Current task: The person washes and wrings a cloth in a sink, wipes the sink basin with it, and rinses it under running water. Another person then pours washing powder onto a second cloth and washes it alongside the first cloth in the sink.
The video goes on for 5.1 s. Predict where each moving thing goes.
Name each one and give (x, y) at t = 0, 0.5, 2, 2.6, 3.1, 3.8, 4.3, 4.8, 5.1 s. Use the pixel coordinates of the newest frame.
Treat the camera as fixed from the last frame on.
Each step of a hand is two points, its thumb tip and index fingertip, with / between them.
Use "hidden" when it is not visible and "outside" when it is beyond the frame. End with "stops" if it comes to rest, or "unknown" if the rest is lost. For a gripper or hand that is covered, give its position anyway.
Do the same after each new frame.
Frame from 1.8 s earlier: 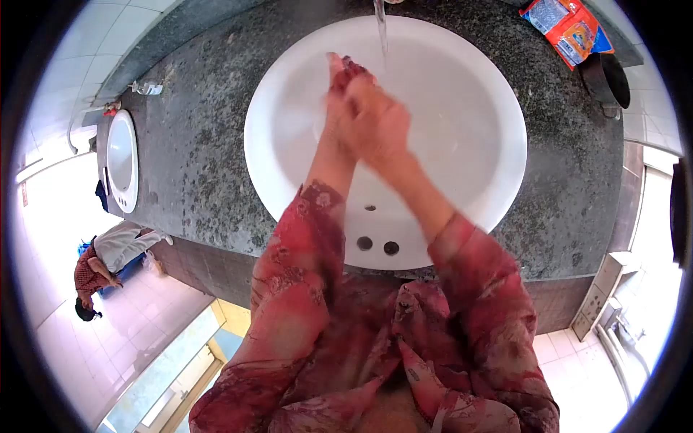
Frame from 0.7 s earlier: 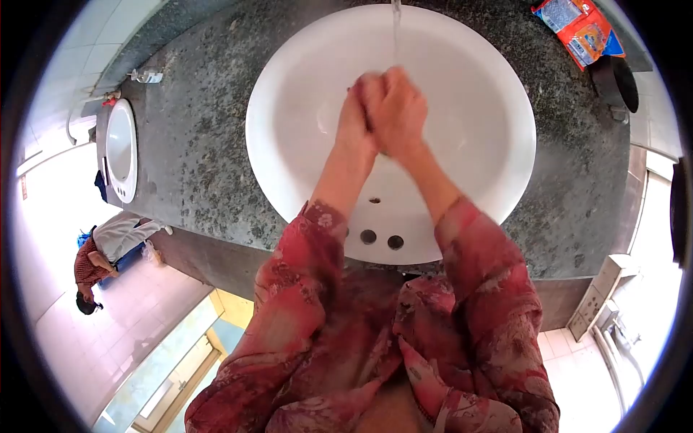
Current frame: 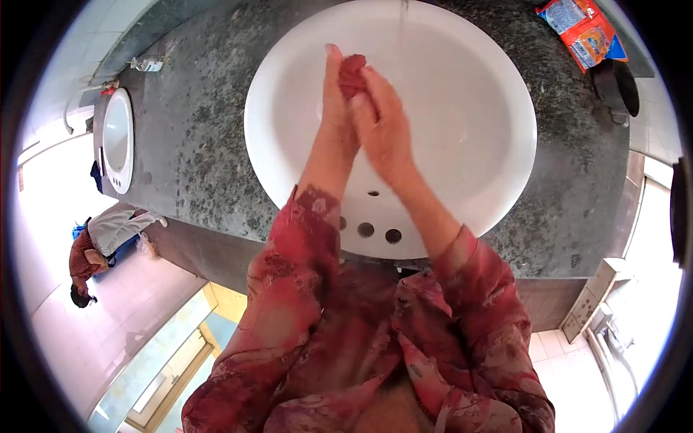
dark red cloth: (353, 76) (366, 76) hidden (382, 25) (255, 96) (450, 79) (358, 55) (418, 98) (387, 99)
left hand: (338, 54)/(371, 58) (352, 62)/(372, 56) (411, 68)/(399, 91) (291, 140)/(285, 132) (283, 145)/(248, 118) (275, 138)/(253, 120) (277, 139)/(258, 124) stops
right hand: (368, 88)/(374, 67) (366, 73)/(379, 59) (387, 82)/(379, 97) (397, 4)/outside (264, 99)/(255, 84) (459, 98)/(451, 84) (375, 61)/(367, 54) (423, 108)/(418, 93) (395, 100)/(389, 96)

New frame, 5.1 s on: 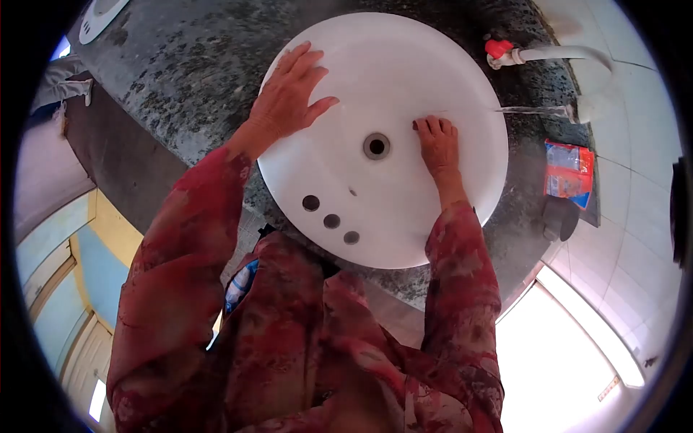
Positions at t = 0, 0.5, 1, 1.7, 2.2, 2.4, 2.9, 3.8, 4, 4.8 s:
dark red cloth: (418, 126) (434, 126) (407, 141) (400, 124) (400, 123) (398, 122) (403, 122) (441, 123) (444, 104) (441, 111)
left hand: (330, 97)/(323, 71) (330, 99)/(321, 73) (328, 98)/(318, 75) (325, 91)/(322, 74) (326, 91)/(325, 73) (326, 89)/(325, 71) (329, 90)/(324, 71) (429, 111)/(443, 104) (424, 103)/(444, 114) (424, 70)/(446, 77)
right hand: (423, 130)/(422, 125) (419, 120)/(421, 122) (410, 146)/(411, 142) (401, 114)/(406, 111) (400, 128)/(405, 126) (403, 113)/(408, 111) (406, 127)/(408, 120) (467, 127)/(455, 105) (447, 128)/(454, 111) (469, 129)/(455, 118)

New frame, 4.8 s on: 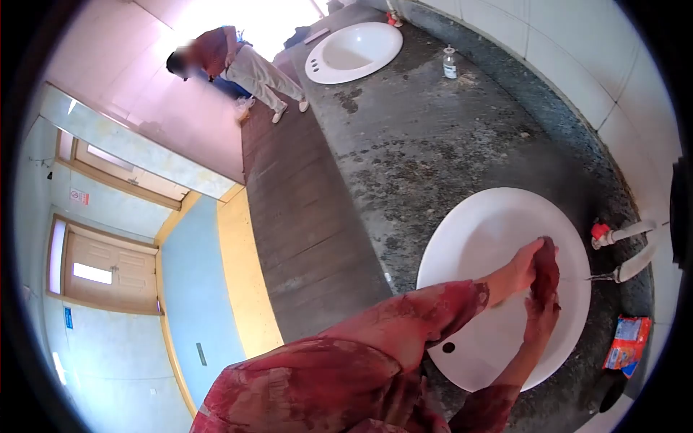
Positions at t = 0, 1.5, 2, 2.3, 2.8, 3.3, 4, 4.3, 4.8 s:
dark red cloth: (545, 274) (537, 291) (544, 284) (536, 283) (566, 277) (537, 275) (544, 268) (549, 272) (552, 277)
left hand: (543, 242)/(554, 249) (551, 266)/(552, 279) (555, 259)/(555, 259) (556, 272)/(557, 269) (537, 254)/(533, 264) (547, 252)/(553, 271) (546, 266)/(548, 281) (542, 267)/(545, 274) (543, 257)/(554, 270)
right hand: (559, 291)/(553, 283) (560, 281)/(555, 282) (567, 293)/(562, 290) (541, 282)/(551, 276) (552, 286)/(560, 277) (554, 270)/(555, 277) (554, 269)/(551, 279) (543, 279)/(550, 275) (541, 269)/(550, 265)

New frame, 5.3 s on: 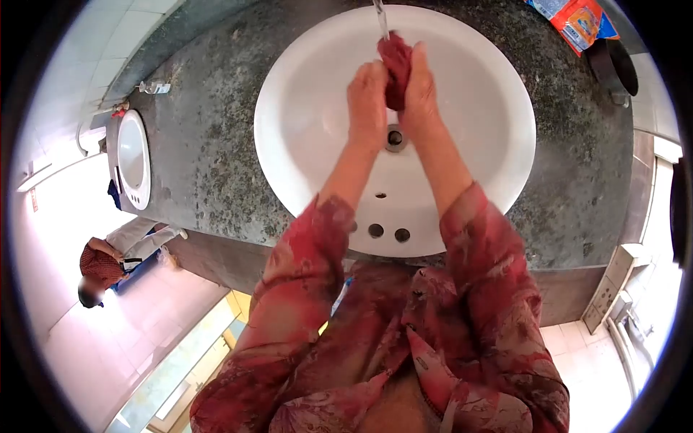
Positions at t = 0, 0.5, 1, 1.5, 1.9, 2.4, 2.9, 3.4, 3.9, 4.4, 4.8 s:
dark red cloth: (395, 69) (419, 86) (408, 87) (398, 88) (382, 69) (458, 32) (502, 165) (404, 59) (386, 18) (265, 116) (318, 216)
left hand: (381, 62)/(391, 79) (424, 91)/(424, 72) (408, 66)/(406, 78) (368, 56)/(386, 86) (342, 59)/(364, 56) (447, 38)/(446, 29) (486, 163)/(493, 158) (365, 55)/(379, 52) (362, 16)/(364, 1) (262, 144)/(269, 128) (334, 241)/(340, 228)
right hand: (414, 53)/(386, 51) (424, 64)/(401, 68) (406, 74)/(385, 74) (406, 79)/(388, 88) (391, 57)/(395, 50) (461, 25)/(458, 17) (504, 170)/(518, 148) (435, 61)/(426, 65) (404, 30)/(407, 6) (274, 126)/(263, 117) (336, 218)/(330, 218)

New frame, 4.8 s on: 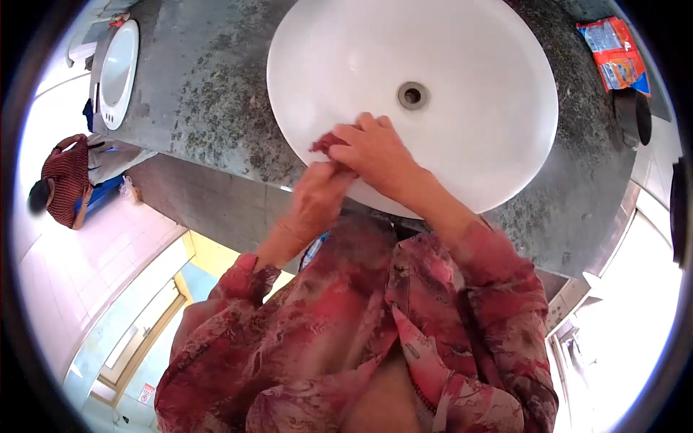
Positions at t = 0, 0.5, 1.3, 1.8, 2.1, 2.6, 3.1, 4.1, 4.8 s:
dark red cloth: (330, 148) (500, 155) (354, 162) (456, 144) (336, 77) (482, 36) (367, 106) (507, 52) (446, 140)
left hand: (341, 181)/(352, 167) (482, 175)/(483, 170) (344, 191)/(351, 179) (330, 77)/(334, 64) (324, 73)/(322, 63) (323, 71)/(320, 68) (326, 74)/(320, 70) (325, 74)/(318, 74) (323, 72)/(314, 74)
right hand: (352, 155)/(345, 153) (504, 167)/(506, 149) (362, 190)/(354, 175) (460, 148)/(462, 142) (339, 86)/(343, 71) (484, 54)/(478, 47) (375, 106)/(364, 92) (516, 63)/(509, 43) (455, 140)/(444, 125)

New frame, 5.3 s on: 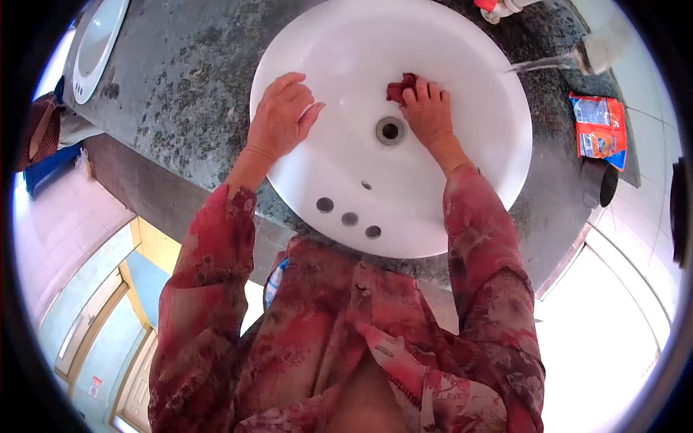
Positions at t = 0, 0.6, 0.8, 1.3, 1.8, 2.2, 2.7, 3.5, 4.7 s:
dark red cloth: (403, 89) (393, 81) (410, 93) (391, 86) (413, 104) (427, 96) (452, 82) (429, 62) (449, 100)
left hand: (315, 105)/(310, 101) (318, 106)/(310, 105) (318, 106)/(308, 105) (314, 104)/(311, 101) (409, 112)/(408, 106) (394, 54)/(419, 51) (426, 26)/(423, 27) (435, 47)/(460, 66) (467, 97)/(471, 78)
right hand: (408, 104)/(410, 94) (404, 88)/(406, 75) (426, 102)/(412, 86) (395, 91)/(399, 87) (421, 102)/(424, 82) (467, 124)/(472, 108) (475, 112)/(470, 102) (447, 76)/(447, 66) (462, 80)/(445, 77)

